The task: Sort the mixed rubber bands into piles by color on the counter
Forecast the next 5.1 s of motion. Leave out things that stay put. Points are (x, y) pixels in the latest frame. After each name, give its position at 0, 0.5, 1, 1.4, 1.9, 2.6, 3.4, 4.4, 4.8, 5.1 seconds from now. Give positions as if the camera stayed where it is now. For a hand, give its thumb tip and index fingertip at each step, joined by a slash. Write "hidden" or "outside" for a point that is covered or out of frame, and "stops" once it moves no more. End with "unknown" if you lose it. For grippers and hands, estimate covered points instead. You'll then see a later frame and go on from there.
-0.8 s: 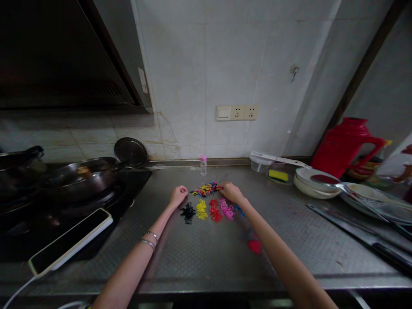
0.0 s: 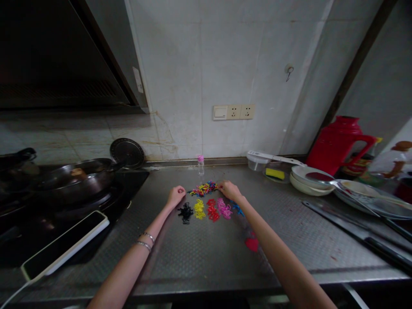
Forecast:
black rubber band: (216, 187) (217, 187) (197, 196) (189, 205) hidden hidden hidden hidden hidden hidden
blue rubber band: hidden hidden hidden hidden (190, 192) (189, 191) (188, 191) (236, 199) hidden hidden
left hand: (185, 192)/(185, 193) (185, 192)/(185, 193) (184, 192)/(185, 193) (185, 192)/(185, 193) (187, 192)/(187, 190) (186, 192)/(188, 190) (187, 192)/(188, 192) (234, 200)/(235, 198) (208, 189)/(209, 189) (189, 188)/(190, 189)
right hand: (220, 189)/(219, 189) (220, 188)/(220, 190) (200, 196)/(199, 196) (193, 204)/(191, 202) (235, 190)/(234, 191) (239, 192)/(237, 193) stops

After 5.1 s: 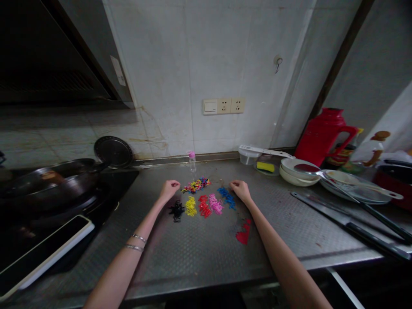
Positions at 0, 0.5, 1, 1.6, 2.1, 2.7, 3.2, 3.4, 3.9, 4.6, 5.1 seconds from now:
yellow rubber band: hidden hidden hidden hidden (209, 182) (210, 180) (200, 188) (192, 196) hidden hidden hidden
black rubber band: hidden hidden hidden hidden hidden hidden hidden hidden (181, 191) (180, 190) (176, 201)
left hand: (180, 186)/(181, 186) (183, 191)/(182, 191) (182, 189)/(183, 190) (185, 193)/(186, 194) (182, 190)/(183, 192) (181, 190)/(183, 191) (181, 190)/(183, 192) (181, 190)/(183, 192) (180, 192)/(182, 190) (179, 190)/(180, 192) (174, 201)/(175, 202)
right hand: (232, 184)/(229, 185) (231, 185)/(229, 187) (231, 186)/(229, 187) (229, 185)/(228, 186) (210, 185)/(211, 182) (213, 180)/(213, 180) (201, 189)/(199, 189) (196, 199)/(192, 199) (200, 192)/(199, 193) (205, 187)/(207, 192) (206, 189)/(206, 192)

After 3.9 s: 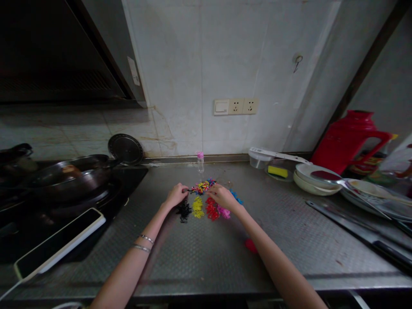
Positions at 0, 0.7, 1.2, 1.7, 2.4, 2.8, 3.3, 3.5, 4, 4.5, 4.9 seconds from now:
black rubber band: (189, 191) (188, 190) (183, 201) hidden hidden hidden hidden hidden hidden hidden hidden
blue rubber band: hidden hidden hidden (210, 185) (216, 186) (231, 190) hidden hidden hidden hidden hidden
left hand: (188, 192)/(189, 190) (186, 190)/(188, 192) (182, 201)/(183, 202) (182, 190)/(183, 192) (184, 190)/(185, 192) (184, 190)/(186, 191) (186, 191)/(187, 192) (189, 193)/(190, 194) (191, 193)/(192, 194) (186, 193)/(187, 195) (186, 188)/(187, 190)
right hand: (208, 194)/(206, 194) (213, 189)/(215, 194) (214, 191)/(214, 193) (210, 190)/(211, 190) (218, 188)/(217, 189) (233, 190)/(232, 190) stops

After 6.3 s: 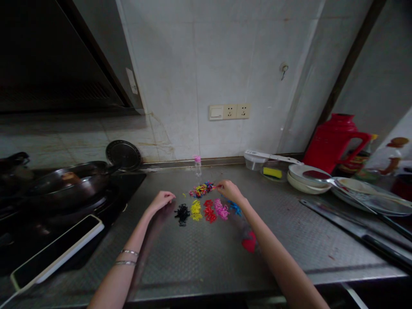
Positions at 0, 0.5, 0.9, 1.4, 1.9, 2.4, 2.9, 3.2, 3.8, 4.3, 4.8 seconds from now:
yellow rubber band: (184, 196) (184, 196) (184, 196) (184, 196) (184, 196) (186, 196) (190, 196) (195, 203) hidden hidden hidden
left hand: (175, 196)/(176, 199) (174, 194)/(176, 197) (174, 195)/(175, 198) (174, 195)/(175, 199) (174, 196)/(175, 199) (174, 196)/(175, 199) (174, 196)/(175, 199) (174, 197)/(176, 199) (183, 196)/(183, 197) (189, 193)/(190, 192) (190, 192)/(190, 193)
right hand: (218, 188)/(216, 188) (186, 195)/(182, 190) (184, 195)/(182, 192) (188, 194)/(183, 188) (189, 194)/(186, 193) (187, 194)/(186, 195) (192, 194)/(191, 194) (197, 202)/(195, 202) (222, 195)/(220, 195) stops

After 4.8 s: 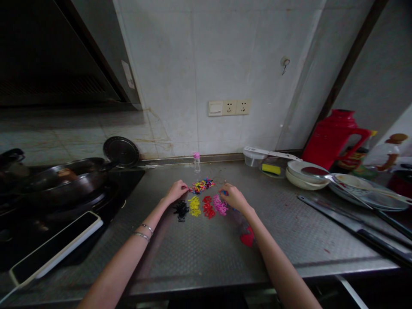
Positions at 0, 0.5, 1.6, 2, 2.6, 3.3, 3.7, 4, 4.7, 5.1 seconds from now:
red rubber band: hidden hidden hidden hidden hidden (214, 184) (214, 181) (214, 180) (209, 198) hidden
left hand: (189, 189)/(189, 190) (193, 184)/(191, 185) (192, 188)/(194, 188) (179, 188)/(182, 186) (178, 189)/(181, 186) (177, 189)/(179, 185) (177, 189)/(180, 186) stops
right hand: (223, 194)/(219, 193) (224, 193)/(220, 193) (227, 192)/(223, 191) (227, 192)/(223, 191) (225, 186)/(222, 184) (216, 185)/(215, 185) (218, 181)/(217, 182) (217, 180)/(217, 181) (209, 198)/(208, 198) (217, 196)/(215, 194)

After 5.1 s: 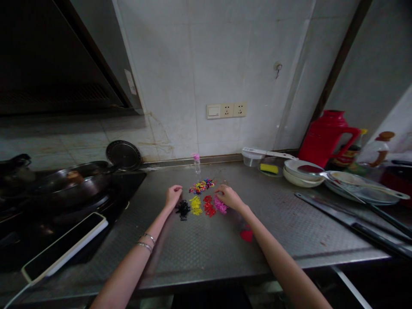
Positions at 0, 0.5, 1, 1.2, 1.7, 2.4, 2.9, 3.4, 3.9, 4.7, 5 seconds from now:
black rubber band: hidden hidden hidden hidden hidden hidden (210, 184) (207, 184) (211, 184) (187, 203) hidden
left hand: (181, 190)/(183, 188) (189, 192)/(189, 193) (190, 192)/(190, 193) (189, 192)/(190, 193) (183, 197)/(185, 198) (181, 198)/(182, 199) (181, 197)/(183, 197) stops
right hand: (217, 194)/(215, 194) (221, 194)/(218, 193) (222, 194)/(219, 194) (221, 194)/(219, 194) (221, 194)/(219, 195) (221, 193)/(217, 192) (212, 187)/(211, 186) (208, 186)/(209, 187) (212, 185)/(212, 185) (189, 205)/(188, 205) (210, 194)/(209, 194)

